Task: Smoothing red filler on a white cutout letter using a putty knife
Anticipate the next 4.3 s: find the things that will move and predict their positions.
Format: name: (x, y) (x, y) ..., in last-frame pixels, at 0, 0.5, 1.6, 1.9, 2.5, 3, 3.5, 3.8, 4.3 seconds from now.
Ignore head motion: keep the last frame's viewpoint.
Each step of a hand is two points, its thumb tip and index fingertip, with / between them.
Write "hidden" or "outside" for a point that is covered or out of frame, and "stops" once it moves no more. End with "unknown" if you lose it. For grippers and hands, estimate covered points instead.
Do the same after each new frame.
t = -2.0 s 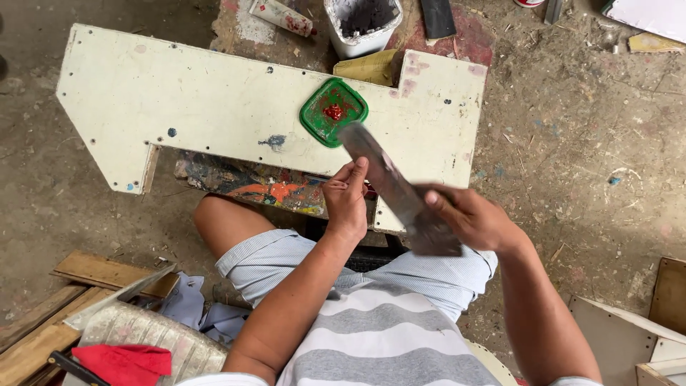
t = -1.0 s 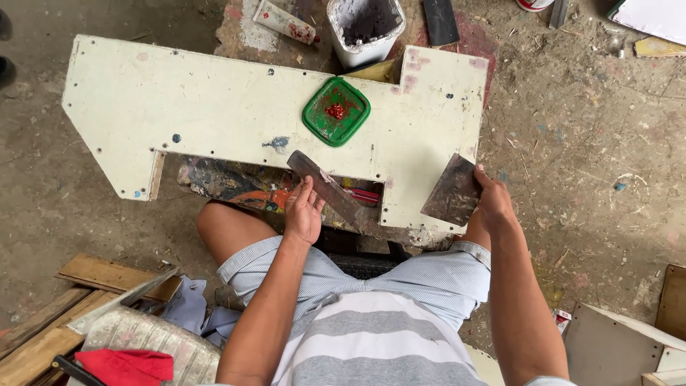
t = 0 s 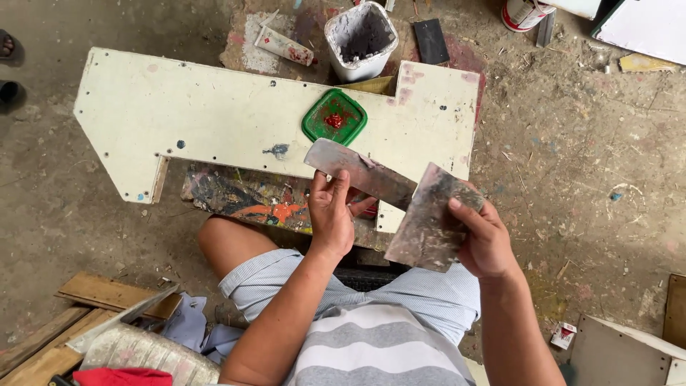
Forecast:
long narrow metal scraper blade: (360, 174) (367, 176) (272, 143) (277, 146) (277, 150) (278, 146) (280, 168) (151, 276) (216, 314)
wide dark rectangular putty scraper: (434, 220) (404, 225) (413, 195) (398, 186) (406, 197) (409, 189) (409, 176) (412, 176) (441, 196)
left hand: (342, 172)/(342, 165) (360, 188)/(360, 174) (261, 133)/(265, 141) (266, 133)/(270, 136) (266, 133)/(269, 137) (267, 134)/(270, 135) (268, 155)/(271, 158) (141, 263)/(151, 259) (199, 303)/(203, 295)
right hand: (456, 204)/(445, 187) (417, 202)/(408, 195) (418, 196)/(394, 184) (403, 187)/(379, 179) (392, 206)/(375, 183) (400, 202)/(376, 187) (412, 196)/(384, 190) (427, 179)/(390, 176) (444, 196)/(415, 190)

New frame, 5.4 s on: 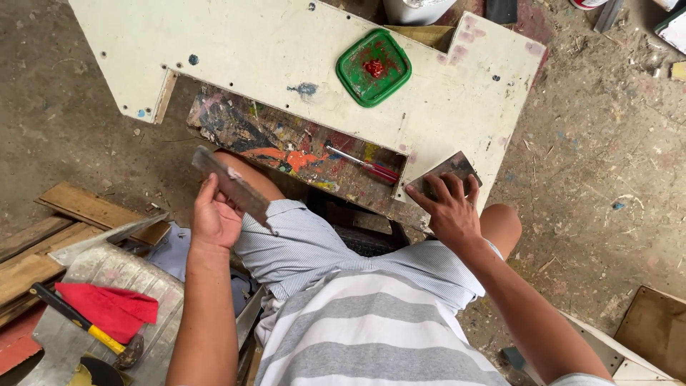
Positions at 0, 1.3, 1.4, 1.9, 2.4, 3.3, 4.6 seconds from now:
long narrow metal scraper blade: (233, 187) (402, 153) (402, 157) (420, 165) (286, 185) (281, 192) (297, 187)
wide dark rectangular putty scraper: (445, 178) (443, 221) (442, 219) (443, 214) (445, 197) (431, 203) (452, 200)
left hand: (215, 176)/(221, 181) (400, 164)/(396, 165) (405, 165)/(401, 169) (414, 182)/(406, 189) (274, 174)/(267, 182) (268, 179)/(261, 186) (286, 180)/(283, 179)
right hand: (437, 203)/(410, 192) (456, 198)/(452, 173) (456, 196)/(451, 171) (462, 190)/(458, 165) (439, 198)/(425, 183) (409, 209)/(404, 195) (448, 202)/(426, 190)

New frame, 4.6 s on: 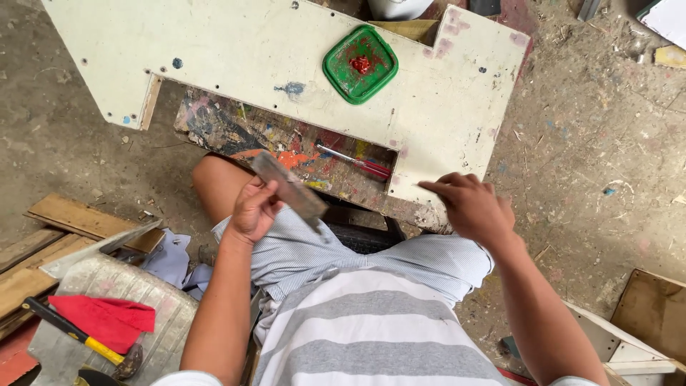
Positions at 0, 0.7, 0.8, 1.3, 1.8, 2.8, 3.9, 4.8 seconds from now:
long narrow metal scraper blade: (289, 188) (406, 186) (409, 191) (392, 153) (402, 152) (259, 189) (248, 188) (247, 187)
wide dark rectangular putty scraper: (445, 193) (453, 215) (461, 223) (476, 209) (445, 208) (458, 204) (431, 199) (470, 189)
left hand: (278, 181)/(275, 180) (393, 169)/(392, 171) (389, 169)/(390, 172) (375, 149)/(376, 153) (401, 160)/(399, 161) (241, 172)/(246, 170) (231, 174)/(235, 169) (229, 171)/(236, 168)
right hand: (440, 195)/(419, 184) (466, 199)/(440, 193) (470, 207)/(445, 210) (483, 188)/(479, 163) (459, 188)/(454, 174) (453, 202)/(436, 188) (406, 205)/(397, 196) (464, 203)/(438, 191)

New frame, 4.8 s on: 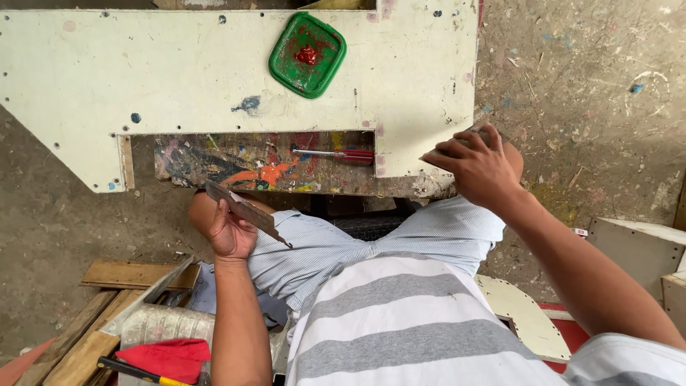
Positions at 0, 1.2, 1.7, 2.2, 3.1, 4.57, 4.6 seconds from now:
wide dark rectangular putty scraper: (459, 148) (462, 172) (461, 177) (463, 172) (497, 155) (501, 162) (502, 163)
right hand: (457, 165)/(427, 159) (452, 190)/(430, 181) (444, 181)/(426, 172) (446, 185)/(425, 177) (495, 178)/(466, 172) (494, 184)/(471, 173) (493, 184)/(470, 172)

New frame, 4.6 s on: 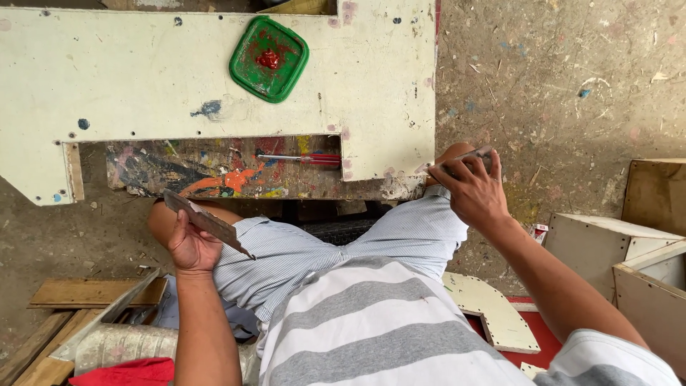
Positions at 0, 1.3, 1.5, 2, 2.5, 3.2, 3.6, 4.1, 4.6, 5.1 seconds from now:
long narrow metal scraper blade: (204, 222) (202, 222) (202, 222) (202, 220) (202, 222) (206, 217) (206, 215) (335, 180) (345, 174) (299, 150)
wide dark rectangular putty scraper: (462, 164) (448, 193) (448, 193) (448, 191) (454, 168) (463, 155) (479, 146) (411, 170) (400, 209) (424, 181)
left hand: (180, 213)/(187, 207) (180, 213)/(187, 205) (180, 213)/(186, 205) (180, 213)/(186, 206) (180, 214)/(186, 207) (181, 212)/(186, 203) (181, 213)/(187, 205) (312, 168)/(310, 174) (327, 161)/(328, 168) (274, 151)/(281, 155)
right hand: (455, 184)/(433, 173) (424, 195)/(417, 182) (424, 196)/(416, 180) (427, 197)/(417, 182) (436, 178)/(424, 169) (449, 173)/(430, 166) (463, 167)/(443, 166) (419, 174)/(413, 136) (406, 181)/(371, 169) (431, 160)/(416, 144)

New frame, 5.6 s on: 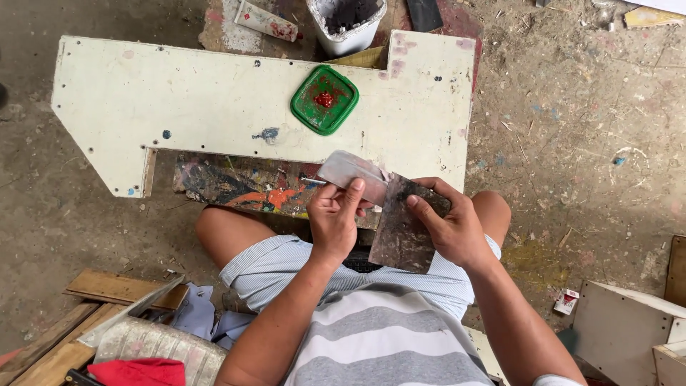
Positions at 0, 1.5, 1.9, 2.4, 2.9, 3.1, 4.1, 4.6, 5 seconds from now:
long narrow metal scraper blade: (361, 179) (249, 237) (248, 238) (247, 237) (246, 239) (244, 239) (116, 198) (138, 201) (157, 225)
wide dark rectangular putty scraper: (408, 224) (491, 210) (491, 215) (486, 207) (506, 199) (499, 194) (476, 202) (464, 187) (478, 176)
large white wooden cutout letter: (262, 107) (262, 107) (262, 107) (262, 107) (262, 107) (262, 107) (262, 107) (262, 110) (275, 116)
left hand: (363, 185)/(364, 188) (229, 227)/(237, 222) (228, 229)/(236, 224) (228, 228)/(236, 225) (227, 229)/(235, 228) (226, 230)/(234, 228) (97, 194)/(111, 200) (116, 197)/(127, 193) (136, 213)/(149, 210)
right hand: (411, 200)/(408, 188) (473, 226)/(456, 213) (475, 232)/(458, 220) (468, 221)/(454, 211) (488, 216)/(465, 212) (483, 211)/(462, 206) (484, 185)/(480, 186) (463, 168)/(464, 172) (479, 156)/(480, 160)

